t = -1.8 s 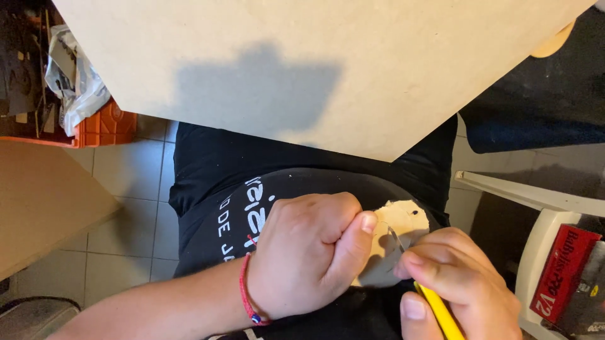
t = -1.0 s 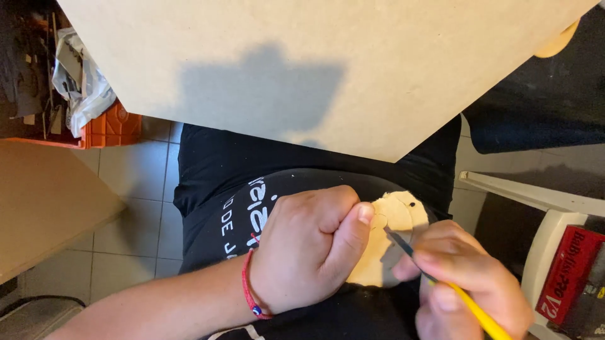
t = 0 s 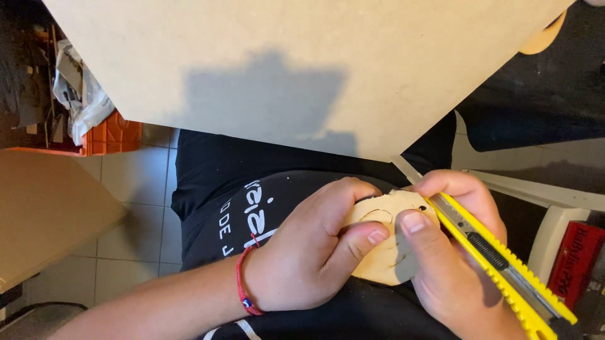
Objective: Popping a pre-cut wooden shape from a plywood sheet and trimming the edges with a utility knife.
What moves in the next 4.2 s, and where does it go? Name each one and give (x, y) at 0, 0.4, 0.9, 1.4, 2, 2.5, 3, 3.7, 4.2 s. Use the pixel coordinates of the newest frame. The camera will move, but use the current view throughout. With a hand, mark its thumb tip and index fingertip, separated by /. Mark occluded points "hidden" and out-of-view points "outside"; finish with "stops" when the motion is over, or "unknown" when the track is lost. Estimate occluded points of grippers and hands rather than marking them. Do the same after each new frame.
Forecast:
round wooden spiral cutout: (388, 237) (385, 238) (394, 223) (379, 231) (416, 223) (423, 188) (427, 215) (407, 228) (379, 256)
yellow utility knife: (487, 253) (483, 252) (501, 254) (513, 272) (584, 275) (598, 281) outside (564, 284) (516, 284)
left hand: (379, 231)/(380, 206) (375, 233)/(374, 210) (383, 232)/(382, 221) (371, 234)/(373, 239) (394, 237)/(436, 216) (370, 231)/(429, 179) (403, 242)/(427, 193) (400, 245)/(400, 236) (373, 264)/(380, 259)
right hand: (412, 217)/(423, 194) (409, 218)/(422, 196) (467, 213)/(473, 174) (459, 250)/(469, 227) (574, 287)/(548, 236) (477, 240)/(514, 201) (590, 248)/(508, 192) (524, 265)/(498, 228) (487, 274)/(449, 244)

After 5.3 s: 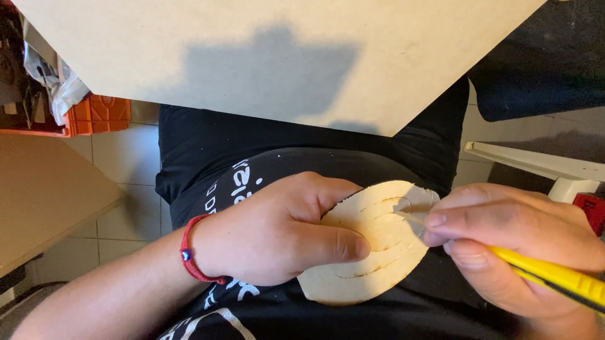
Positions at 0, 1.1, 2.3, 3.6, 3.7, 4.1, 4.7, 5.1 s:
round wooden spiral cutout: (369, 243) (371, 252) (368, 250) (374, 266) (374, 266) (372, 265) (376, 262) (376, 259)
yellow utility knife: (522, 264) (490, 312) (519, 310) (474, 331) (473, 333) (472, 331) (488, 321) (484, 323)
left hand: (366, 248)/(366, 245) (365, 256)/(348, 256) (363, 257)/(351, 255) (363, 267)/(336, 269) (363, 268)/(335, 269) (364, 267)/(339, 267) (366, 265)/(347, 264) (366, 262)/(347, 261)
right hand: (457, 249)/(430, 221) (442, 284)/(431, 253) (443, 285)/(430, 253) (436, 298)/(431, 267) (435, 298)/(432, 267) (433, 298)/(432, 270) (444, 284)/(428, 267) (437, 281)/(426, 264)

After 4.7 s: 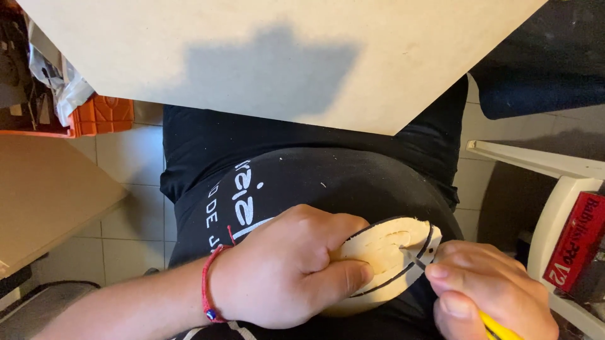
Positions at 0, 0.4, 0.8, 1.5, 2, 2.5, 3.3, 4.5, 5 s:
round wooden spiral cutout: (378, 264) (378, 262) (392, 263) (384, 223) (380, 225) (381, 225) (383, 230) (385, 235) (387, 236)
yellow utility knife: (490, 323) (485, 325) (534, 291) (454, 313) (440, 301) (433, 302) (428, 311) (426, 321) (434, 327)
left hand: (368, 268)/(350, 267) (368, 265)/(350, 264) (369, 268)/(341, 267) (362, 230)/(348, 255) (357, 232)/(340, 250) (354, 232)/(342, 247) (357, 239)/(337, 250) (359, 237)/(335, 247) (361, 237)/(340, 245)
right hand: (445, 286)/(430, 270) (439, 284)/(428, 267) (531, 331)/(544, 318) (419, 275)/(412, 250) (402, 264)/(397, 236) (397, 266)/(391, 240) (395, 271)/(391, 261) (391, 282)/(393, 283) (393, 283)/(404, 287)

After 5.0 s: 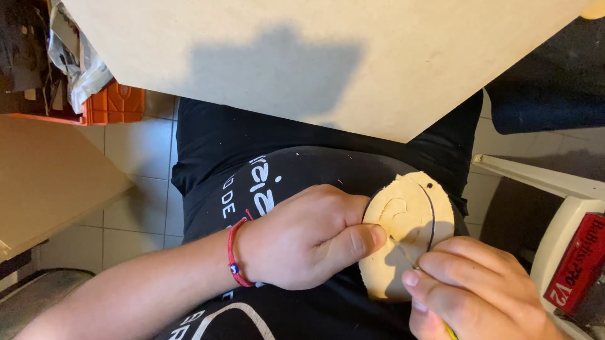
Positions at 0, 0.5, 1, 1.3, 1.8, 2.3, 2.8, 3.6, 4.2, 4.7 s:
round wooden spiral cutout: (406, 235) (408, 236) (426, 241) (432, 219) (424, 182) (403, 179) (399, 178) (393, 173) (393, 174) (393, 169)
yellow utility knife: (449, 330) (464, 329) (604, 297) (561, 280) (550, 260) outside (587, 296) outside outside (589, 211)
left hand: (382, 234)/(356, 242) (384, 233)/(353, 240) (386, 235)/(356, 241) (389, 224)/(362, 234) (404, 222)/(425, 195) (359, 217)/(400, 153) (358, 216)/(396, 164) (375, 212)/(392, 159) (373, 210)/(386, 154) (372, 206)/(385, 157)
right hand: (408, 283)/(418, 289) (418, 286)/(430, 288) (578, 274)/(577, 246) (479, 249)/(512, 211) (489, 209)/(521, 192) (581, 275)/outside (552, 300)/(544, 245) outside outside outside

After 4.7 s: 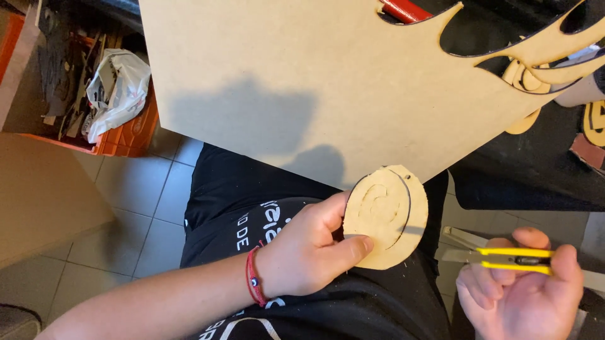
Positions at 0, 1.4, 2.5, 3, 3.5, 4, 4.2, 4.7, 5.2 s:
round wooden spiral cutout: (385, 217) (394, 229) (415, 244) (424, 232) (440, 265) (405, 251) (395, 239) (385, 232) (394, 235)
yellow utility knife: (512, 260) (450, 205) (483, 214) (558, 269) (496, 237) (463, 212) (511, 206) (474, 192) (475, 222)
left hand: (369, 242)/(378, 208) (383, 235)/(384, 228) (391, 253)/(398, 241) (407, 239)/(432, 234) (429, 271)/(431, 256) (410, 240)/(413, 232) (401, 227)/(405, 221) (392, 209)/(396, 206) (396, 221)/(398, 207)
right hand: (569, 254)/(529, 239) (424, 231)/(456, 202) (451, 252)/(502, 229) (472, 304)/(547, 321) (450, 279)/(506, 269) (448, 251)/(471, 210) (441, 235)/(489, 219) (430, 215)/(450, 209) (466, 230)/(479, 206)

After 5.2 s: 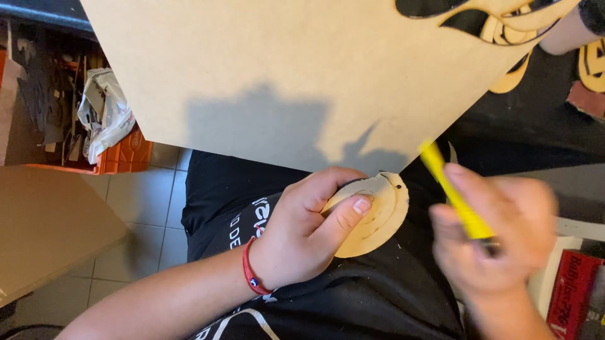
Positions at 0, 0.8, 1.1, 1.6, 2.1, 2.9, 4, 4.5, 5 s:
round wooden spiral cutout: (366, 215) (353, 215) (360, 226) (352, 248) (369, 211) (377, 204) (378, 207) (376, 206) (365, 207)
yellow utility knife: (454, 191) (557, 246) (517, 287) (474, 251) (450, 293) (413, 255) (413, 256) (414, 252) (412, 243)
left hand: (364, 201)/(370, 187) (348, 194)/(347, 199) (361, 219)/(367, 214) (359, 242)/(344, 248) (356, 224)/(379, 183) (369, 229)/(390, 177) (376, 225)/(392, 180) (374, 226)/(389, 177) (365, 226)/(382, 181)
right hand: (445, 201)/(457, 173) outside/(573, 271) (561, 291)/(554, 277) (421, 246)/(416, 212) (425, 315)/(412, 276) (399, 273)/(409, 243) (394, 264)/(399, 250) (396, 261)/(399, 249) (401, 261)/(387, 246)

